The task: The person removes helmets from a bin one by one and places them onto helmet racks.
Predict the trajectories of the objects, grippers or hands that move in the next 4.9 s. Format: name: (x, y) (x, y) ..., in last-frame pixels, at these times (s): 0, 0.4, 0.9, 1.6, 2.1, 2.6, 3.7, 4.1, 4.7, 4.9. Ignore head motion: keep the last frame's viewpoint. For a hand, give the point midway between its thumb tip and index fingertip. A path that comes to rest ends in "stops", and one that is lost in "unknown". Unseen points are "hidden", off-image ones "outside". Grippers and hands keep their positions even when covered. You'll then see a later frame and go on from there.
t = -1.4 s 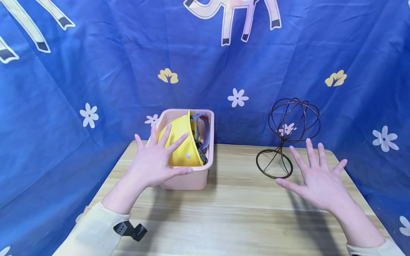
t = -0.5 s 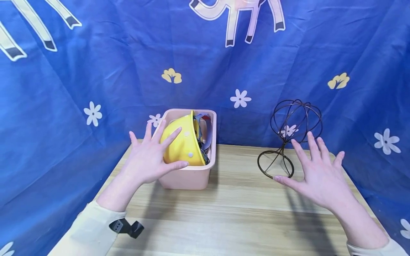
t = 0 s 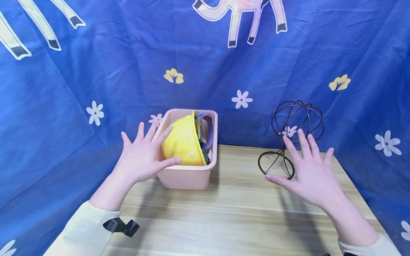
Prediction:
left hand: (164, 142) (157, 139) (151, 139) (145, 137) (144, 138) (142, 141) (141, 146) stops
right hand: (266, 155) (251, 153) (238, 146) (219, 143) (215, 143) (211, 142) (195, 138) (189, 136) (182, 138) (180, 139)

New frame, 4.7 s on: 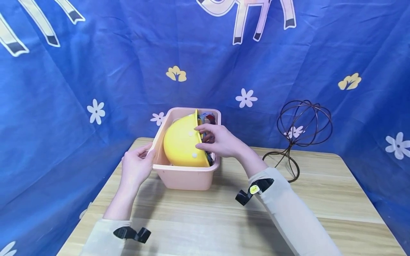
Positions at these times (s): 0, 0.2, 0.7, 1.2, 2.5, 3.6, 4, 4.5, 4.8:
yellow hard hat: (185, 142) (185, 142) (185, 142) (185, 142) (187, 134) (200, 116) (211, 109) (231, 104) (247, 102)
right hand: (184, 139) (183, 139) (180, 143) (181, 143) (189, 128) (211, 108) (225, 101) (248, 96) (264, 93)

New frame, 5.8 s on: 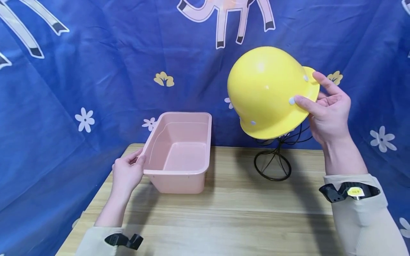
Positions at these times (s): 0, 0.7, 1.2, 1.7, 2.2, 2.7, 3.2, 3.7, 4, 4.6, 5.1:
yellow hard hat: (270, 92) (288, 97) (293, 103) (296, 112) (293, 115) (292, 117) stops
right hand: (294, 87) (315, 95) (319, 103) (319, 114) (316, 121) (310, 125) (308, 130) (306, 133) stops

